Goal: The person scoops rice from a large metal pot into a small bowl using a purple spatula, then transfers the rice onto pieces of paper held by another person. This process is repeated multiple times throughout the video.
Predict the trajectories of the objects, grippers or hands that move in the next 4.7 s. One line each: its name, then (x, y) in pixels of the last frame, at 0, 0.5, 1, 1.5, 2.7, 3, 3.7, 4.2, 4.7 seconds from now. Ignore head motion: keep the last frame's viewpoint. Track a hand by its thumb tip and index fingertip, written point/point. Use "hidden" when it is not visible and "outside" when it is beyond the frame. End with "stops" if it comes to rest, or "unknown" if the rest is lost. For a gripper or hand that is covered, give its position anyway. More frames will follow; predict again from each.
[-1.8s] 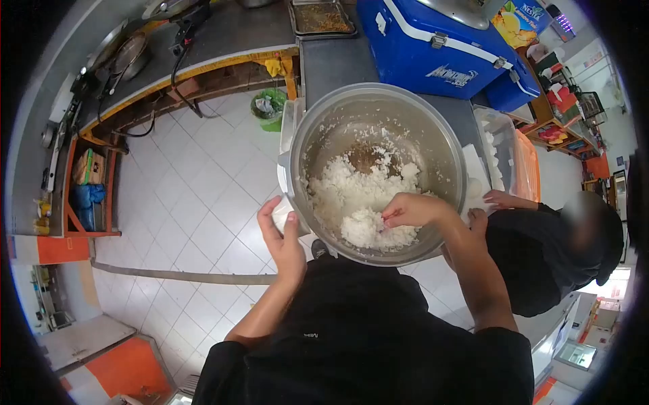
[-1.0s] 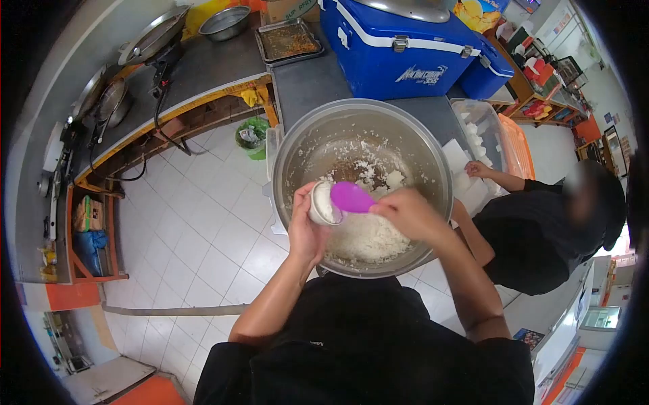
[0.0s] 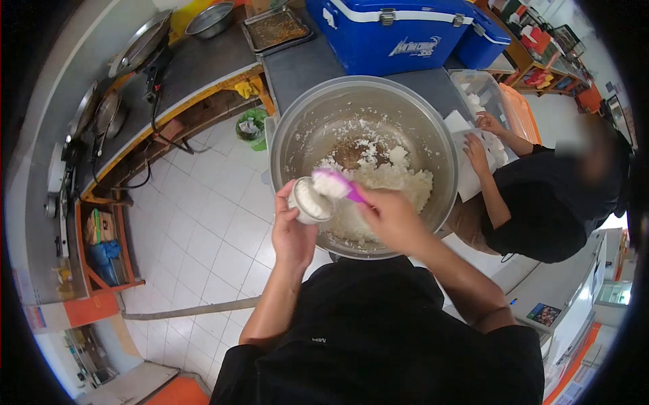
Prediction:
small white bowl: (310, 200) (332, 192) (362, 193) (411, 184) (455, 269) (428, 298) (465, 149) (506, 26) (268, 7)
purple rice spatula: (340, 185) (382, 176) (374, 190) (411, 97) (468, 321) (464, 335) (472, 275) (471, 196) (368, 154)
left hand: (295, 211)/(295, 182) (306, 186)/(318, 170) (354, 191)/(352, 173) (399, 180)/(413, 164) (454, 251)/(469, 250) (423, 285)/(438, 284) (474, 156)/(471, 143) (512, 20)/(502, 22) outside
right hand: (360, 209)/(353, 186) (396, 207)/(396, 175) (391, 209)/(382, 194) (418, 123)/(404, 113) (466, 319)/(464, 322) (458, 342)/(459, 345) (473, 286)/(477, 275) (481, 220)/(476, 203) (384, 158)/(371, 157)

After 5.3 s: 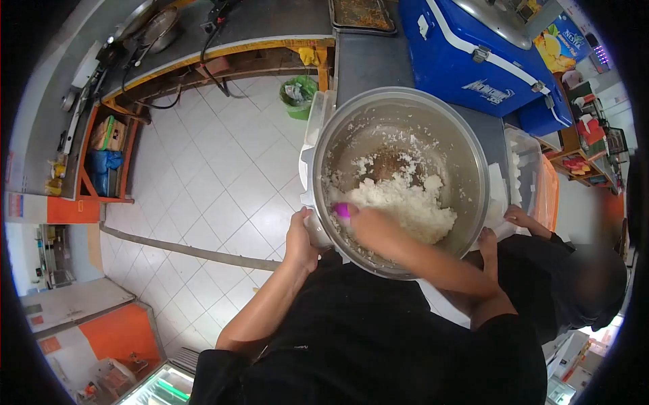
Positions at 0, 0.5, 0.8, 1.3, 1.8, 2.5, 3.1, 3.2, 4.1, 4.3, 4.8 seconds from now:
small white bowl: (317, 230) (320, 233) (320, 234) (366, 221) (400, 204) (389, 190) (395, 202) (394, 204) (398, 202) (401, 203) (491, 240)
purple rice spatula: (344, 211) (361, 195) (377, 233) (413, 200) (433, 203) (413, 207) (416, 205) (412, 201) (429, 199) (436, 219) (498, 267)
left hand: (305, 209)/(318, 210) (309, 212)/(312, 211) (310, 213)/(313, 212) (358, 204)/(367, 196) (385, 178)/(409, 183) (382, 186)/(380, 172) (381, 184)/(392, 177) (388, 185)/(398, 178) (381, 182)/(393, 176) (383, 183)/(397, 177) (489, 219)/(504, 227)
right hand: (356, 219)/(353, 215) (382, 197)/(379, 196) (390, 237)/(390, 237) (425, 206)/(427, 204) (444, 235)/(448, 213) (420, 234)/(416, 242) (433, 226)/(425, 238) (426, 225)/(421, 231) (436, 228)/(425, 242) (452, 240)/(438, 256) (499, 282)/(488, 292)

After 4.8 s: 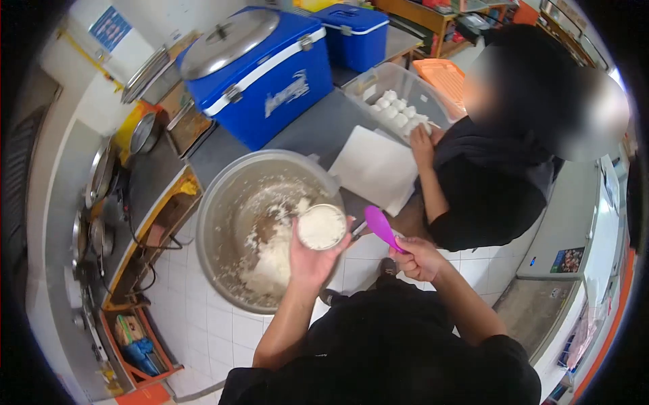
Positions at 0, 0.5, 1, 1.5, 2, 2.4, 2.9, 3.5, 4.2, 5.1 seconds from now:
small white bowl: (321, 227) (378, 162) (258, 226) (209, 303) (199, 294) (242, 308) (242, 309) (240, 309) (237, 305) (240, 280)
purple rice spatula: (381, 227) (419, 243) (344, 203) (279, 227) (251, 244) (249, 268) (271, 281) (287, 279) (300, 253) (238, 259)
left hand: (296, 218)/(324, 204) (391, 168)/(385, 156) (232, 221)/(263, 204) (190, 308)/(202, 291) (183, 299)/(189, 290) (225, 300)/(230, 300) (225, 301)/(230, 299) (223, 302)/(228, 299) (219, 300)/(225, 297) (220, 275)/(235, 265)
right hand: (398, 237)/(395, 255) (431, 249)/(426, 263) (364, 234)/(362, 209) (298, 231)/(300, 227) (262, 238)/(265, 236) (258, 258)/(261, 258) (282, 273)/(282, 270) (295, 275)/(297, 274) (315, 252)/(319, 248) (246, 259)/(253, 255)

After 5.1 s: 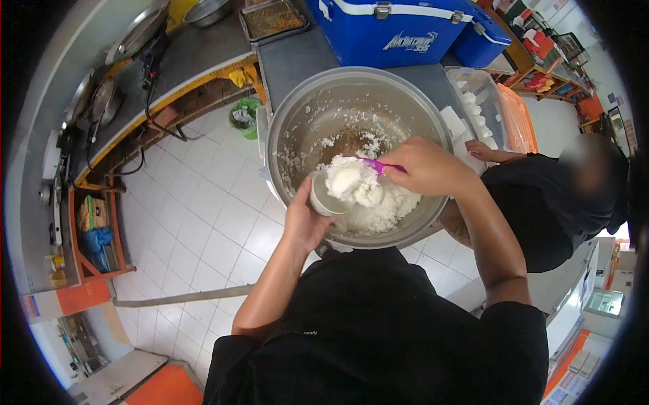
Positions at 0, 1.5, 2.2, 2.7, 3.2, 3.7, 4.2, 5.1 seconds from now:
small white bowl: (329, 193) (343, 190) (285, 193) (341, 184) (415, 180) (486, 159) (481, 119) (280, 219)
purple rice spatula: (369, 167) (359, 191) (370, 219) (350, 190) (436, 181) (513, 221) (507, 231) (362, 192)
left hand: (305, 179)/(327, 173) (325, 178)/(336, 167) (252, 183)/(285, 174) (332, 195)/(327, 168) (400, 178)/(403, 158) (484, 144)/(486, 146) (486, 112)/(483, 105) (274, 218)/(265, 206)
right hand: (389, 172)/(390, 172) (383, 206)/(390, 211) (395, 220)/(387, 219) (370, 234)/(371, 200) (453, 199)/(447, 208) (519, 238)/(509, 246) (513, 246)/(505, 253) (383, 201)/(383, 201)

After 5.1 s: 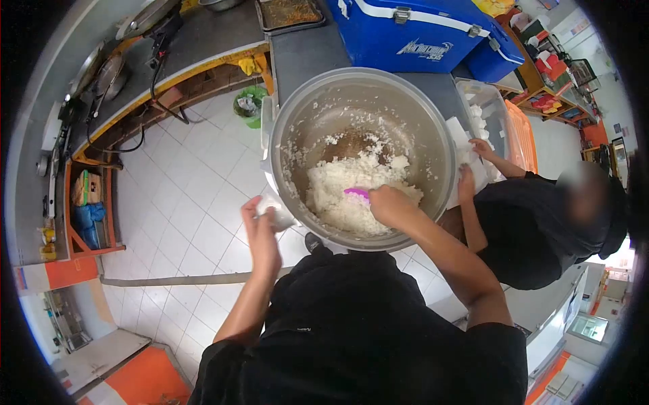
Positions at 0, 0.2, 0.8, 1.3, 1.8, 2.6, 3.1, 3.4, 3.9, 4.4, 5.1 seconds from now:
small white bowl: (274, 212) (285, 212) (341, 171) (328, 167) (278, 173) (282, 190) (322, 186) (334, 188) (341, 181) (388, 194) (480, 175)
purple rice spatula: (358, 193) (348, 210) (343, 159) (352, 180) (345, 182) (356, 221) (354, 176) (338, 189) (353, 187) (432, 174) (508, 234)
left hand: (268, 210)/(260, 198) (282, 208)/(274, 197) (323, 163)/(347, 155) (314, 167)/(320, 149) (238, 166)/(272, 155) (247, 178)/(275, 169) (295, 168)/(315, 165) (315, 170)/(330, 168) (328, 176)/(333, 163) (360, 174)/(380, 170) (474, 161)/(477, 161)
right hand: (378, 204)/(378, 204) (362, 219)/(364, 220) (384, 174)/(385, 171) (367, 204)/(354, 208) (367, 188)/(366, 187) (375, 219)/(373, 219) (378, 199)/(371, 178) (360, 225)/(355, 195) (356, 216)/(352, 208) (421, 216)/(449, 171) (497, 261)/(498, 258)

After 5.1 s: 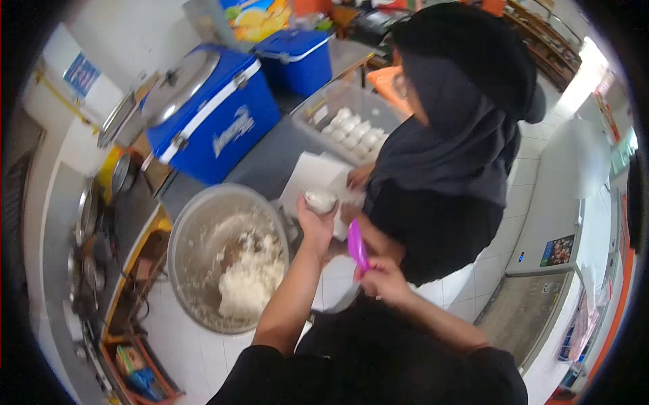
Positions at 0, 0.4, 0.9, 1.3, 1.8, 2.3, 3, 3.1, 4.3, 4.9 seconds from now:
small white bowl: (319, 200) (323, 184) (190, 252) (177, 331) (203, 332) (180, 329) (183, 298) (182, 298) (181, 312) (182, 297)
purple rice spatula: (357, 245) (376, 252) (282, 263) (228, 247) (229, 294) (212, 302) (196, 296) (195, 293) (194, 296) (207, 284)
left hand: (297, 198)/(307, 191) (330, 191)/(326, 178) (179, 255)/(195, 240) (165, 338)/(171, 327) (195, 329)/(196, 325) (170, 327)/(173, 319) (175, 299)/(175, 290) (171, 299)/(174, 290) (171, 312)/(173, 301) (174, 304)/(174, 290)
right hand: (362, 281)/(357, 280) (376, 283)/(370, 285) (301, 282)/(293, 280) (247, 258)/(246, 249) (237, 292)/(240, 290) (215, 303)/(217, 303) (206, 306)/(212, 302) (204, 295)/(211, 292) (199, 295)/(205, 293) (213, 299)/(220, 299)

